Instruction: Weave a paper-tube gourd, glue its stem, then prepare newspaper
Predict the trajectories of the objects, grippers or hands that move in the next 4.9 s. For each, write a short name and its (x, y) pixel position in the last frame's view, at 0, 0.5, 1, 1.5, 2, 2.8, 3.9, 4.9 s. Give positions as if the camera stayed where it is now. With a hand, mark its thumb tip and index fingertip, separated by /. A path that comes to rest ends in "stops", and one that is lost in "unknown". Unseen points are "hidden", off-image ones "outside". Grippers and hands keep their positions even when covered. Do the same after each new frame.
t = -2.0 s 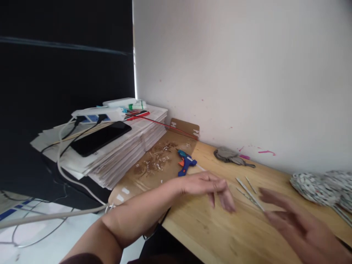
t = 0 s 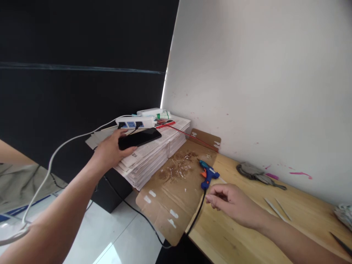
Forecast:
black smartphone: (139, 139) (141, 139) (141, 139) (154, 135) (154, 137) hidden (142, 137) (142, 137)
left hand: (135, 145)/(128, 130) (138, 122)/(138, 123) (153, 118)/(155, 116) (163, 145)/(162, 132) (160, 144)/(160, 137) (155, 140)/(162, 140) (178, 163)/(176, 160) (144, 157)/(143, 147)
right hand: (205, 195)/(211, 206) (184, 163)/(181, 163) (174, 143)/(170, 140) (173, 140)/(170, 139) (168, 145)/(172, 145) (170, 149)/(175, 147) (181, 164)/(179, 162) (165, 152)/(163, 152)

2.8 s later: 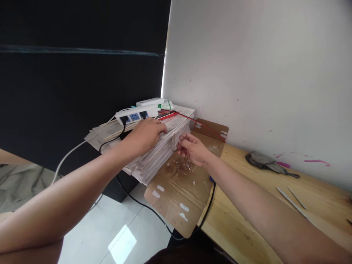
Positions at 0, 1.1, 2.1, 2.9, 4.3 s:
left hand: (159, 133)/(166, 133) (188, 159)/(186, 156) (148, 153)/(147, 142) (138, 141)/(138, 143) (175, 117)/(175, 115)
right hand: (176, 143)/(181, 140) (192, 161)/(189, 158) (170, 146)/(168, 146) (167, 134)/(164, 130) (172, 131)/(166, 132)

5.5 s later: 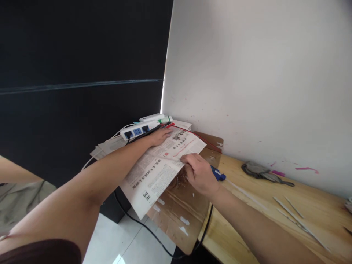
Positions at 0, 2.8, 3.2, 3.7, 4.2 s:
newspaper sheet: (162, 167) outside (271, 233) (267, 228) (276, 238)
blue hot glue gun: (217, 174) (217, 174) (216, 177) (210, 174) (208, 173)
left hand: (173, 134)/(174, 131) (241, 221)/(243, 215) (220, 192)/(216, 174) (208, 185)/(205, 170) (207, 182)/(204, 168)
right hand: (188, 165)/(182, 166) outside outside/(340, 262) outside (336, 219)/(326, 211)

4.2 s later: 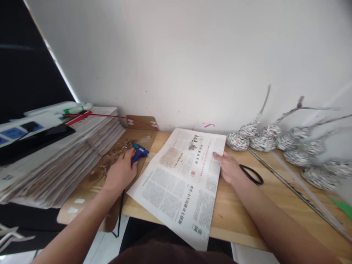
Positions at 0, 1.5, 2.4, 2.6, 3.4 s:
newspaper sheet: (184, 180) (154, 162) (167, 169) (171, 174) (166, 171)
left hand: (135, 161)/(133, 149) (147, 131)/(144, 118) (147, 148)/(163, 133) (151, 156)/(173, 143) (155, 137)/(153, 142)
right hand: (211, 152)/(211, 149) (216, 154)/(218, 141) (215, 157)/(218, 150) (223, 153)/(228, 152) (228, 176)/(226, 171)

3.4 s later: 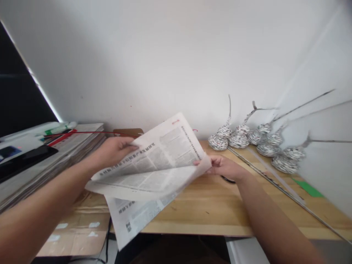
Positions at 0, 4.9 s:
right hand: (207, 172)/(206, 169) (92, 184)/(94, 185)

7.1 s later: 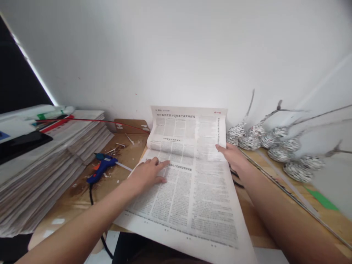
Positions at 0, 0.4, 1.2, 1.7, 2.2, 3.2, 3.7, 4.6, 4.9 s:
newspaper sheet: (186, 169) (185, 165) (179, 161) stops
black scissors: (235, 178) (236, 176) (237, 169) (249, 172) stops
woven paper gourd with straight stem: (235, 134) (235, 134) (235, 134) (235, 134) (229, 136) (216, 144) (189, 142) (195, 148) (192, 147)
left hand: (164, 178)/(169, 162) (180, 176)/(181, 161) (180, 169)/(180, 160) (175, 165)/(171, 167) (175, 164)/(173, 166) (210, 171)/(192, 137) (188, 149)/(184, 138) (193, 160)/(190, 143) (197, 166)/(179, 138)
right hand: (214, 145)/(214, 145) (217, 138)/(214, 138) (243, 174)/(240, 169) (242, 157)/(248, 151) (223, 135)/(230, 134) (212, 136)/(215, 131) (190, 148)/(189, 138) (194, 157)/(196, 143) (195, 157)/(194, 142)

